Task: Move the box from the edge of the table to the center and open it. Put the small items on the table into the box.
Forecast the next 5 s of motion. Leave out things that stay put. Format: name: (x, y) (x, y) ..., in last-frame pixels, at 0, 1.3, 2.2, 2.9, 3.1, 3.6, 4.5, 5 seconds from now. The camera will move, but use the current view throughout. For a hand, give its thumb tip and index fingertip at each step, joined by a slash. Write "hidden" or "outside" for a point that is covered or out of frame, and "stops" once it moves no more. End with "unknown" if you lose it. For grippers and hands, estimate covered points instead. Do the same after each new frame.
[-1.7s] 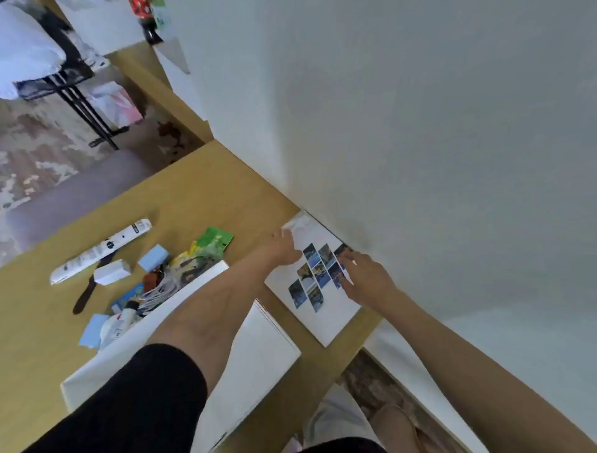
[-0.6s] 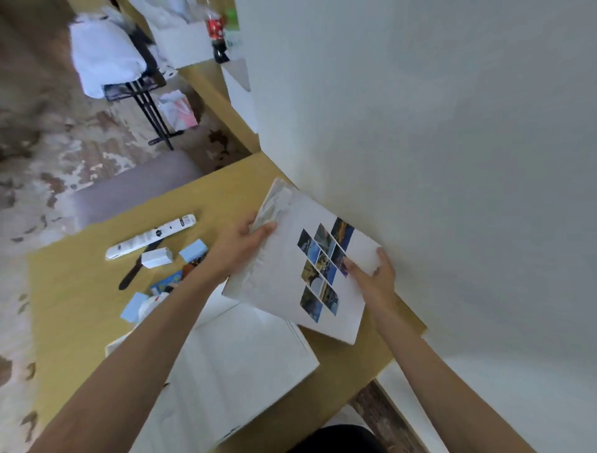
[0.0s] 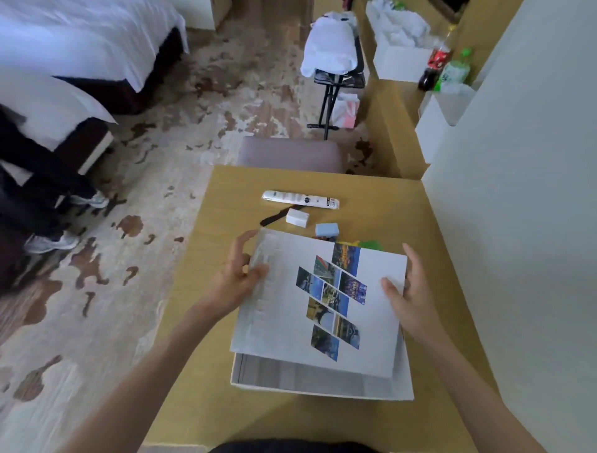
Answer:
white booklet with photo collage: (322, 304) (321, 337) (317, 332) stops
small light blue box: (267, 244) (267, 244) hidden (271, 244) (264, 238) (279, 260) (290, 355) (262, 355)
white tube with black cap: (285, 251) (285, 251) (285, 251) (276, 259) (277, 255) (323, 244) (307, 323) (277, 328)
left hand: (267, 264)/(258, 233) (306, 341)/(313, 295) (288, 244)/(292, 243) (269, 249)/(266, 234) (263, 243)/(260, 240) (290, 265)/(282, 243) (271, 331)/(274, 317) (246, 301)/(249, 293)
right hand: (382, 278)/(396, 250) (332, 337)/(333, 299) (353, 247)/(345, 239) (295, 251)/(283, 248) (301, 250)/(286, 245) (329, 254)/(320, 249) (290, 357)/(304, 346) (265, 363)/(274, 350)

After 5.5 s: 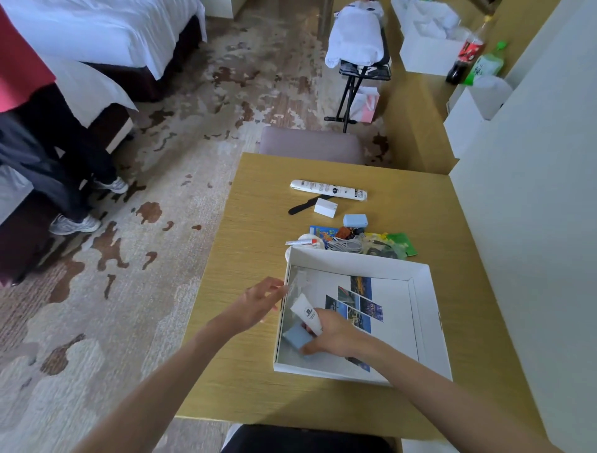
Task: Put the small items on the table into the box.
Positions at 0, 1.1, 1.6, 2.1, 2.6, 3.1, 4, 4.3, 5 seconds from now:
small light blue box: (298, 337) (296, 358) stops
small light blue box: (354, 220) (354, 220) (354, 220) (350, 220) (354, 216) (376, 211) (346, 334) (333, 356) (331, 362)
white tube with black cap: (307, 315) (330, 317) (335, 316) stops
small white box: (326, 207) (326, 207) (326, 207) (326, 207) (326, 207) (333, 209) (314, 305) (307, 307) (347, 320)
mini red and white toothpaste tube: (301, 242) (301, 242) (301, 242) (307, 241) (304, 227) (294, 229) stops
left hand: (287, 286)/(286, 285) (291, 275)/(284, 263) (304, 230)/(307, 233) (307, 243)/(306, 234) (309, 226)/(308, 220) (334, 208)/(330, 195) (314, 298)/(313, 299) (307, 298)/(302, 298) (350, 326)/(342, 316)
right hand: (298, 354)/(301, 331) (341, 325)/(334, 303) (377, 234)/(368, 228) (365, 227)/(351, 211) (364, 225)/(358, 208) (374, 219)/(380, 208) (351, 346)/(347, 331) (335, 369)/(330, 344) (356, 327)/(350, 310)

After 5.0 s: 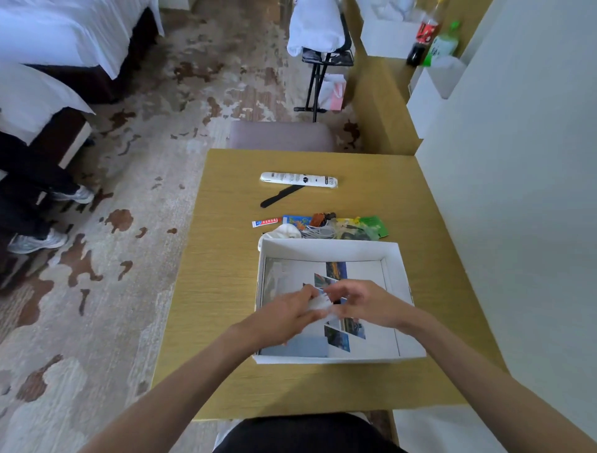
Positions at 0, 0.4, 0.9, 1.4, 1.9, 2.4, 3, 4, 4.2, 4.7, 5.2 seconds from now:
small white box: (322, 305) (342, 329) (340, 346) stops
mini red and white toothpaste tube: (266, 222) (266, 222) (266, 222) (266, 222) (266, 222) (266, 222) (270, 221) (318, 263) (317, 301) (309, 317) (309, 317)
keys with brown leather fob: (321, 219) (321, 219) (321, 219) (321, 219) (321, 219) (321, 219) hidden (362, 185) (379, 200) (340, 285) (328, 314)
left hand: (325, 309)/(317, 301) (323, 340)/(333, 317) (303, 341)/(303, 333) (303, 341)/(303, 333) (302, 340)/(302, 332) (305, 257)/(306, 258) (271, 218)/(270, 213) (325, 261)/(324, 253) (327, 301)/(325, 293) (306, 291)/(311, 289) (282, 217)/(286, 217)
right hand: (331, 310)/(324, 294) (354, 323)/(350, 317) (349, 345)/(350, 342) (344, 352)/(335, 339) (340, 340)/(349, 343) (348, 267)/(338, 266) (318, 215)/(310, 216) (354, 188)/(355, 179) (373, 207)/(371, 195) (339, 293)/(331, 278) (336, 235)/(329, 228)

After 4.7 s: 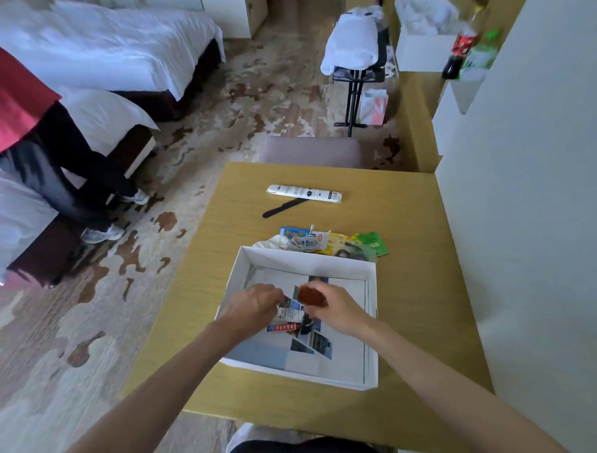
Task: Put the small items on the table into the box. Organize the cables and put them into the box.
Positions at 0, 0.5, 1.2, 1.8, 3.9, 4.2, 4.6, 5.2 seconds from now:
keys with brown leather fob: (311, 300) (297, 327) stops
rolled white socks: (271, 244) (271, 244) (261, 247) (260, 207) (261, 287) stops
coiled white cable: (304, 242) (304, 242) (304, 242) (304, 242) (304, 242) (304, 242) (295, 247) (345, 209)
left hand: (271, 300)/(278, 299) (264, 227)/(269, 227) (260, 241)/(260, 240) (239, 212)/(237, 198) (227, 248)/(230, 256) (248, 235)/(254, 239) (266, 233)/(273, 238) (312, 221)/(318, 219)
right hand: (303, 307)/(299, 291) (307, 248)/(303, 242) (273, 236)/(275, 234) (287, 191)/(286, 188) (270, 270)/(288, 260) (303, 231)/(299, 225) (306, 239)/(291, 236) (339, 205)/(347, 194)

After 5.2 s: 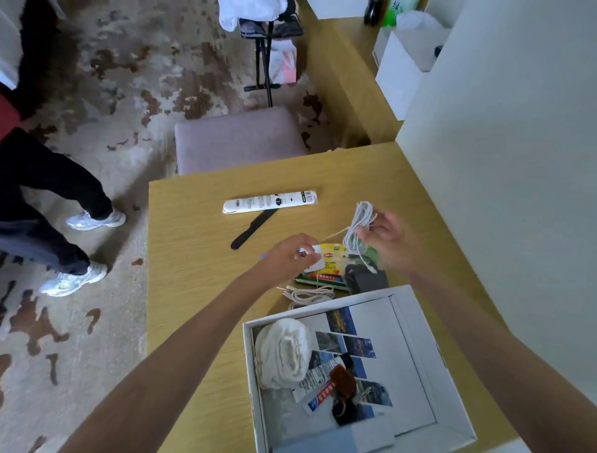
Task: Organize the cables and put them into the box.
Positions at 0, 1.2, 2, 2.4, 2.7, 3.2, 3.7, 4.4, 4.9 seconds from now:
coiled white cable: (359, 231) (361, 271) (350, 301) (330, 331) (330, 321) stops
coiled white cable: (308, 295) (308, 295) (308, 295) (308, 295) (308, 295) (308, 295) (308, 295) (319, 269) (383, 230)
left hand: (318, 253)/(319, 245) (318, 246)/(307, 269) (348, 315)/(346, 318) (316, 331)/(309, 324) (327, 348)/(309, 321) (308, 331)/(299, 310) (303, 295)/(302, 289) (312, 277)/(311, 263) (303, 294)/(310, 296)
right hand: (354, 230)/(358, 212) (349, 268)/(365, 274) (353, 302)/(354, 302) (335, 326)/(349, 321) (339, 321)/(350, 315) (364, 322)/(368, 314) (331, 289)/(325, 277) (323, 282)/(325, 271) (372, 244)/(374, 251)

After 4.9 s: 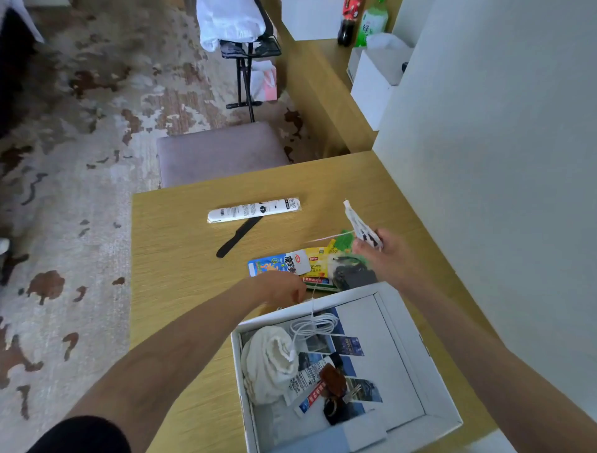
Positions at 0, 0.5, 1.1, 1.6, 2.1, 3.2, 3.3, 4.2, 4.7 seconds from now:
coiled white cable: (363, 228) (392, 263) (375, 276) (347, 309) (328, 311) (324, 325) stops
coiled grey-white cable: (294, 293) (298, 282) (333, 305) (291, 322) (250, 320) (287, 330) (296, 332) (362, 326) (364, 363)
left hand: (290, 297)/(297, 299) (303, 279)/(294, 276) (348, 300)/(346, 301) (317, 302)/(320, 313) (289, 300)/(279, 315) (289, 318)/(300, 310) (302, 322)/(310, 317) (324, 338)/(334, 318) (325, 323)/(324, 330)
right hand: (353, 242)/(356, 249) (381, 252)/(374, 240) (365, 269)/(361, 260) (335, 321)/(336, 317) (315, 330)/(321, 312) (322, 325)/(318, 311) (317, 316)/(314, 304) (387, 310)/(377, 323) (370, 343)/(359, 352)

